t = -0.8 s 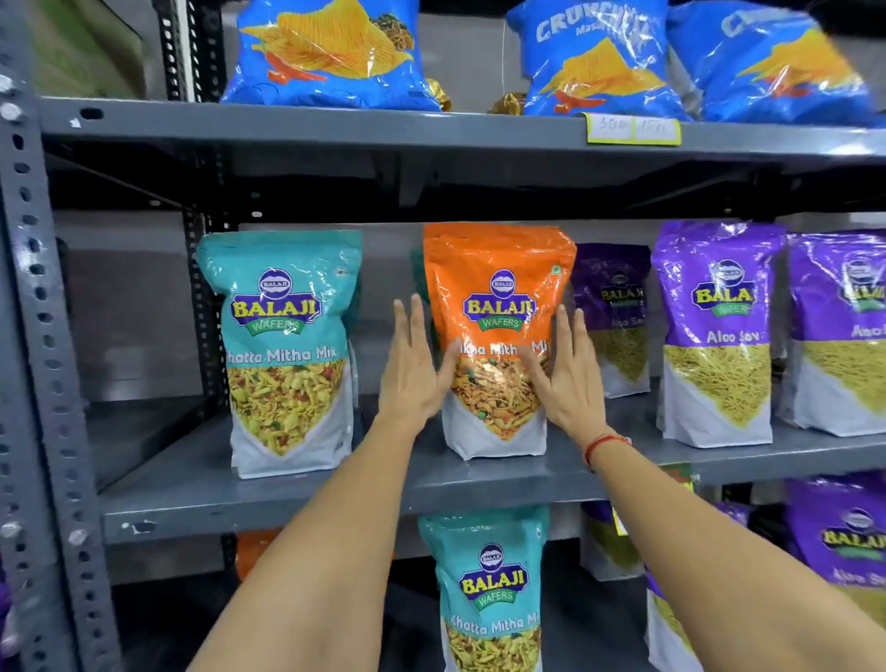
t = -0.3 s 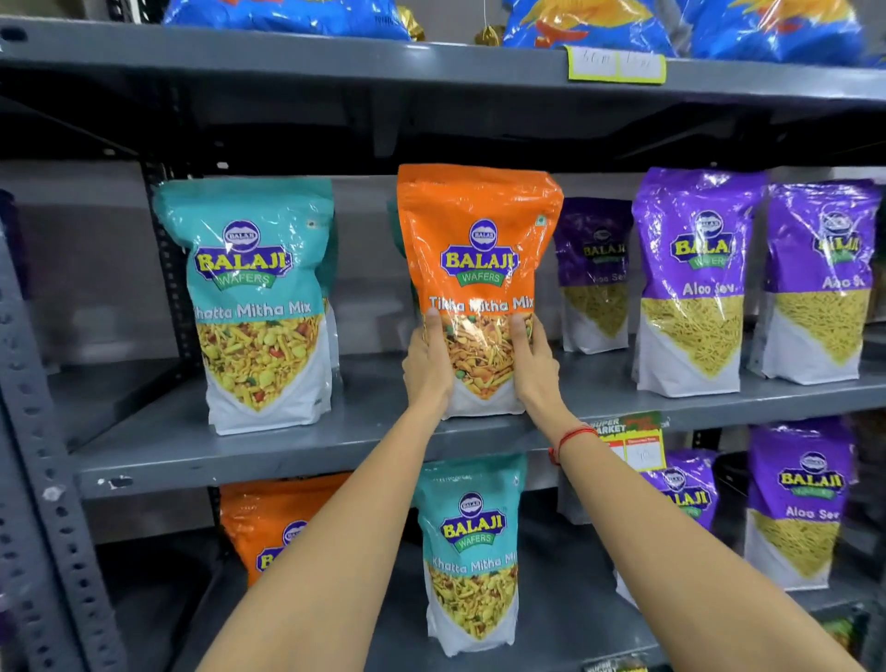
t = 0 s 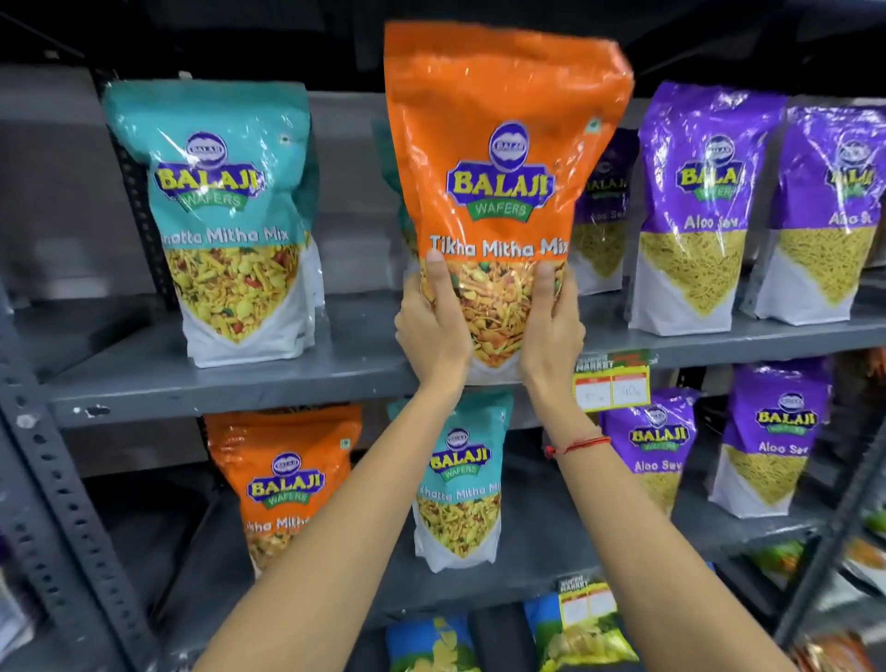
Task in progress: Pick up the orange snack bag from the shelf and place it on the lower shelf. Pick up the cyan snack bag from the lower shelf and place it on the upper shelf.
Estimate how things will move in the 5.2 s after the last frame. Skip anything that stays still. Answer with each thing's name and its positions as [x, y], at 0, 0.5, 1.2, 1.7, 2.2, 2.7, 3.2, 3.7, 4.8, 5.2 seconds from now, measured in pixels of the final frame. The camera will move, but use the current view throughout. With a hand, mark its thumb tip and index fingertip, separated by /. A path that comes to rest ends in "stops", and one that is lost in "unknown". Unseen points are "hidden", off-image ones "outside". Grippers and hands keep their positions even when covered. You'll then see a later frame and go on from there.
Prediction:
orange Balaji snack bag: [498, 205] [536, 371] [567, 465] [569, 474] stops
cyan Balaji snack bag: [457, 482] [457, 482] [457, 482] [457, 482] [455, 465] [420, 490] [393, 343] [441, 166] [460, 210] [460, 228]
left hand: [428, 254]/[447, 269] [465, 409]/[490, 412] [526, 469]/[521, 470] [470, 512]/[473, 511] [450, 540]/[422, 505] [413, 588]/[380, 532] [381, 504]/[335, 419] [442, 295]/[407, 256] [446, 335]/[422, 309] [499, 428]/[499, 416]
right hand: [548, 267]/[545, 256] [544, 437]/[556, 410] [573, 515]/[581, 486] [551, 546]/[562, 542] [463, 534]/[486, 500] [431, 572]/[454, 528] [422, 470]/[451, 404] [478, 256]/[495, 225] [480, 313]/[509, 269] [625, 403]/[637, 396]

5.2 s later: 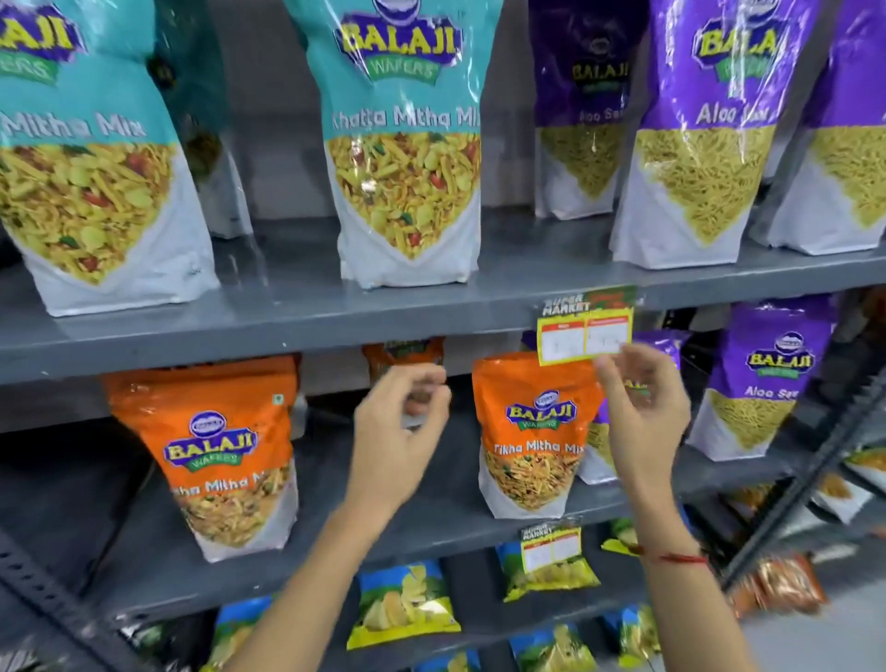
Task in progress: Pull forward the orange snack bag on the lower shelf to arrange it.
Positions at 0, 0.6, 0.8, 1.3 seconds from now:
orange Balaji snack bag: [534, 435] [534, 430] [501, 424] [424, 431]
left hand: [444, 388]/[445, 373] [512, 496]/[487, 457] [485, 489]/[462, 451] [413, 500]/[389, 463]
right hand: [599, 356]/[615, 347] [550, 509]/[554, 455] [524, 502]/[530, 450] [450, 502]/[457, 453]

